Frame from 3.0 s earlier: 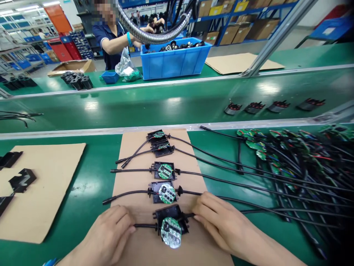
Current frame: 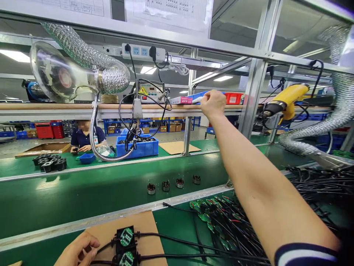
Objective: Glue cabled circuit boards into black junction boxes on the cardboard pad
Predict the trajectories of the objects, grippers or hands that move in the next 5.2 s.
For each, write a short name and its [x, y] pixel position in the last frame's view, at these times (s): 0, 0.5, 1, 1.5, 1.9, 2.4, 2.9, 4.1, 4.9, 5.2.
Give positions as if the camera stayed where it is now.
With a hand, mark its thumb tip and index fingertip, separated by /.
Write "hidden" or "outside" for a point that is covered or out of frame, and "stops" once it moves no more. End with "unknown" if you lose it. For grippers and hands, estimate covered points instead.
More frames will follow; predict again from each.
white glue tube: hidden [149, 230] [126, 210] [119, 210] [118, 212] [118, 213] [123, 215] [114, 227] [121, 226] [121, 225]
right hand: [207, 97]/[205, 97] [171, 261]/outside [117, 206]/[120, 204] [119, 197]/[119, 208] [117, 199]/[119, 211] [118, 200]/[119, 213] [122, 202]/[124, 215] [112, 214]/[116, 229] [121, 211]/[124, 227] [121, 212]/[124, 226]

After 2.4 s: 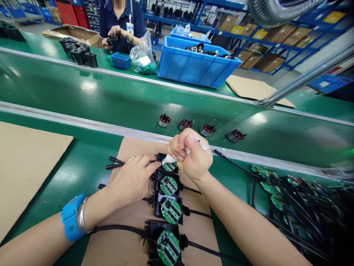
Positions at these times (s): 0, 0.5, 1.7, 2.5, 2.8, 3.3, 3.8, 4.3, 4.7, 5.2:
white glue tube: [185, 151] [197, 161] [183, 173] [200, 180] [197, 176] [186, 211] [209, 222] [198, 208] [225, 254] outside
left hand: [143, 175]/[160, 165] [142, 174]/[160, 164] [146, 218]/[166, 193] [142, 215]/[164, 195] [143, 215]/[164, 195] [153, 252]/[165, 223] [153, 250]/[165, 222] [155, 253]/[166, 222] outside/[164, 259] outside
right hand: [191, 133]/[185, 151] [203, 142]/[197, 159] [185, 156]/[182, 173] [206, 160]/[201, 180] [203, 159]/[199, 177] [196, 202]/[190, 217] [225, 212]/[217, 231] [205, 194]/[203, 215] [260, 242]/[239, 262] outside

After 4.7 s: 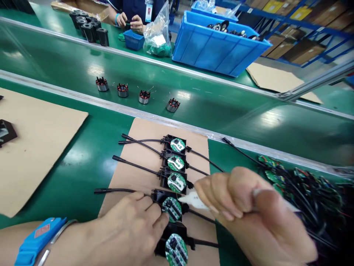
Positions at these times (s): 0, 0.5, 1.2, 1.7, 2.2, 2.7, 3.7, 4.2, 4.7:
white glue tube: [232, 202] [209, 219] [213, 211] outside outside outside [204, 230] [264, 138] [248, 159]
left hand: [158, 236]/[170, 216] [152, 252]/[167, 223] [153, 255]/[168, 222] outside outside outside outside/[210, 236] [171, 247]/[174, 213] unknown
right hand: [269, 189]/[243, 209] [230, 227]/[214, 236] [235, 210]/[220, 223] unknown

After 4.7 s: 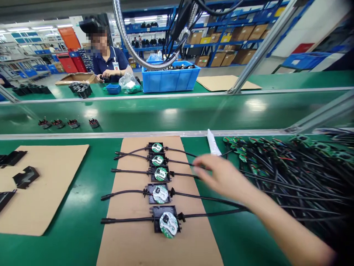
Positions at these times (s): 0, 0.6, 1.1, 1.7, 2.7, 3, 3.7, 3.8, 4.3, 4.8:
round green circuit board with black cables: [169, 224] [169, 220] [163, 233] [161, 221] [160, 220] [161, 217] [163, 220] [163, 219] [162, 217] [161, 216]
black junction box: [165, 219] [165, 219] [163, 236] [161, 223] stops
right hand: [199, 170]/[199, 167] [206, 233]/[189, 226] [200, 244]/[189, 247] [178, 237]/[162, 218] [175, 230]/[162, 219] [176, 234]/[164, 222] [183, 233]/[184, 243] [181, 230]/[180, 238] [185, 224]/[180, 232] [182, 218]/[173, 216]

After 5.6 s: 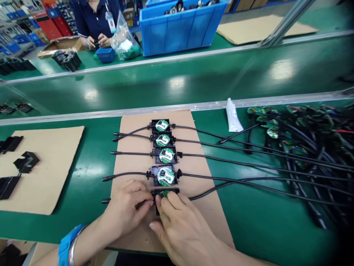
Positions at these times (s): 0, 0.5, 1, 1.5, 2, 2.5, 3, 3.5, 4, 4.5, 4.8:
round green circuit board with black cables: [164, 197] [170, 206] stops
black junction box: [165, 199] [172, 208] stops
left hand: [149, 201]/[154, 204] [141, 180]/[145, 181] [149, 176]/[150, 179] [149, 174]/[153, 179] [145, 179]/[144, 183] [159, 188]/[167, 184] [161, 191]/[172, 181] [154, 192]/[175, 175] [148, 165]/[161, 155] [146, 159]/[150, 160] [147, 159]/[149, 163]
right hand: [156, 222]/[156, 211] [199, 187]/[188, 180] [186, 176]/[181, 181] [175, 179]/[164, 174] [176, 180]/[165, 176] [190, 184]/[179, 179] [190, 180]/[186, 186] [188, 176]/[181, 175] [192, 161]/[185, 158] [193, 173]/[189, 163] [195, 166]/[186, 160]

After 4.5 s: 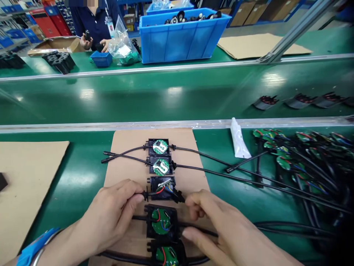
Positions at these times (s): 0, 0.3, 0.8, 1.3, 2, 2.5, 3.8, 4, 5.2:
round green circuit board with black cables: [165, 187] [163, 187] [162, 186] [161, 186] [161, 187] [161, 186] [165, 183] [167, 185] [161, 199]
black junction box: [163, 188] [163, 188] [163, 188] [162, 186] [162, 187] [163, 186] [166, 186] [168, 188] [161, 203]
left hand: [137, 197]/[142, 197] [138, 199]/[141, 203] [147, 188]/[146, 194] [146, 189]/[150, 192] [145, 194]/[149, 185] [147, 200]/[158, 191] [156, 205]/[172, 189] [153, 206]/[174, 186] [147, 196]/[151, 199]
right hand: [195, 222]/[191, 210] [198, 209]/[187, 201] [186, 197]/[175, 195] [179, 200]/[164, 190] [177, 202]/[164, 191] [176, 202]/[164, 193] [187, 189]/[181, 189] [186, 189]/[178, 184] [166, 208]/[166, 211]

